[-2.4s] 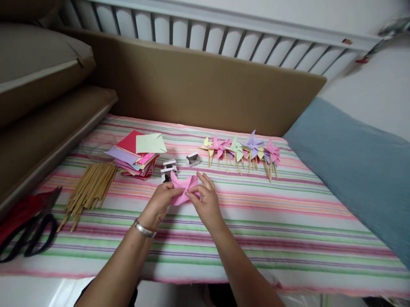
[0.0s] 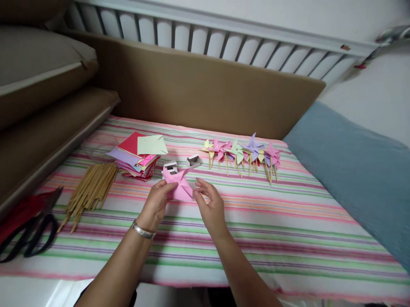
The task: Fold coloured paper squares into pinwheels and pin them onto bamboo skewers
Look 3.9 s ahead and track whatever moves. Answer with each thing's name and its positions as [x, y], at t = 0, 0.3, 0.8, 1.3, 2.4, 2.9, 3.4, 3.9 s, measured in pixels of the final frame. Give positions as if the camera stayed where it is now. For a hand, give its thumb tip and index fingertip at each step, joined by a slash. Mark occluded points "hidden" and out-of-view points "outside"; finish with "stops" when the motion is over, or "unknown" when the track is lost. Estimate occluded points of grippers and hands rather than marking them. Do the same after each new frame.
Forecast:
pink paper pinwheel: [179, 185] [176, 184] [177, 185] [181, 187] [184, 189] stops
left hand: [181, 183]/[177, 181] [178, 183]/[175, 180] [177, 183]/[176, 181] [186, 188]/[184, 185] [190, 191]/[190, 188] [191, 191]/[190, 189] [191, 192]/[190, 190] [192, 195]/[193, 191]
right hand: [197, 191]/[197, 178] [192, 197]/[184, 194] [193, 196]/[186, 193] [190, 197]/[187, 198] [190, 192]/[192, 194] [192, 191]/[191, 192] [193, 192]/[189, 189] [194, 193]/[191, 193]

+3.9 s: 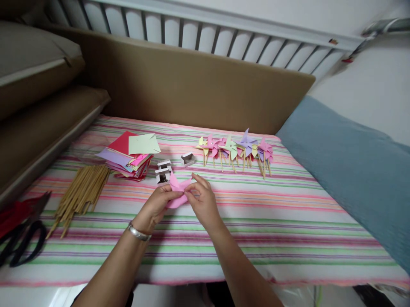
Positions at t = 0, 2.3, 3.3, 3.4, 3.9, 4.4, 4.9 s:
pink paper pinwheel: [179, 190] [33, 173] [115, 171] [117, 171] [120, 171] [129, 172] [152, 177]
left hand: [186, 193]/[186, 190] [43, 174]/[46, 166] [116, 171]/[117, 168] [118, 172]/[116, 172] [120, 171]/[121, 168] [131, 173]/[127, 175] [154, 178]/[154, 175]

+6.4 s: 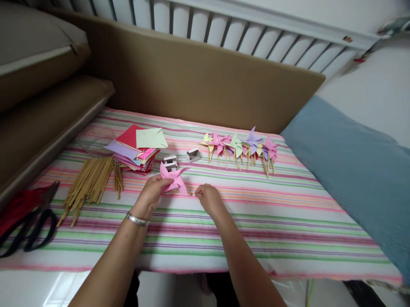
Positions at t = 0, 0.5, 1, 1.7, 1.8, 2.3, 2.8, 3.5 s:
pink paper pinwheel: [174, 179] [180, 179] [186, 181] [187, 181] [187, 181] [188, 182] stops
small metal pin: [195, 194] [194, 185] [191, 185] hidden hidden hidden hidden hidden
left hand: [176, 179]/[173, 180] [183, 179]/[182, 179] [193, 182]/[193, 180] [192, 183]/[192, 182] [192, 183]/[192, 182] [194, 185]/[194, 182] [195, 186]/[195, 181] [196, 187]/[195, 183]
right hand: [199, 194]/[195, 196] [196, 186]/[194, 186] [194, 186]/[192, 186] [193, 186]/[192, 186] [193, 186]/[192, 186] [194, 185]/[194, 186] stops

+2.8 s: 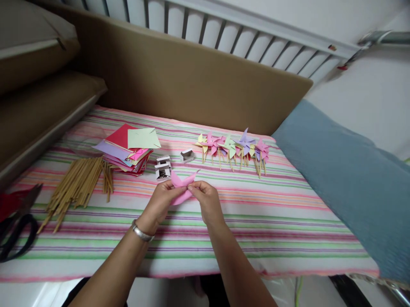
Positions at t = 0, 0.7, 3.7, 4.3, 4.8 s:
pink paper pinwheel: [183, 186] [183, 186] [90, 172] [140, 163] [138, 171]
bamboo skewer: hidden hidden [142, 192] [200, 178] [190, 179]
left hand: [189, 188]/[188, 183] [190, 188]/[188, 185] [100, 170]/[95, 163] [145, 168]/[142, 160] [142, 172]/[140, 169]
right hand: [189, 186]/[189, 187] [189, 187]/[190, 188] [164, 178]/[163, 178] [209, 182]/[203, 180] [203, 185]/[195, 183]

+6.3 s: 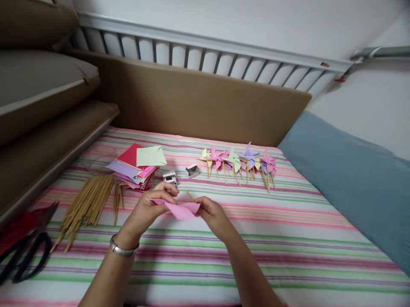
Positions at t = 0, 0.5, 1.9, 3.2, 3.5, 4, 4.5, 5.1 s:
pink paper pinwheel: [179, 208] [193, 218] [192, 210] [193, 209] [193, 209] [194, 207] [197, 210] [201, 213]
bamboo skewer: [192, 198] [196, 199] [194, 201] [194, 201] [194, 201] [190, 201] [194, 204] [197, 206]
left hand: [176, 206]/[177, 206] [188, 215]/[189, 217] [183, 204]/[190, 203] [182, 203]/[188, 204] [182, 203]/[188, 204] [185, 204]/[188, 206] [190, 208]/[191, 210] [191, 209]/[192, 210]

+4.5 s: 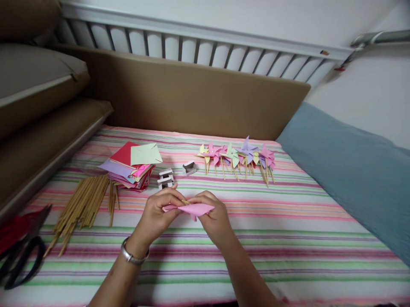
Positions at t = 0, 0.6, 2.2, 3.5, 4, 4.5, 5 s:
pink paper pinwheel: [192, 209] [194, 212] [165, 192] [289, 167] [272, 156] stops
bamboo skewer: [188, 202] [191, 204] [187, 204] [283, 181] [268, 170] [271, 176] [271, 176]
left hand: [185, 207]/[186, 208] [187, 207]/[188, 209] [169, 190]/[162, 178] unknown
right hand: [195, 207]/[187, 203] [195, 208]/[187, 205] [193, 207]/[191, 208] [282, 184]/[281, 184] [270, 168]/[270, 168] [255, 194]/[252, 192] [180, 216]/[178, 213]

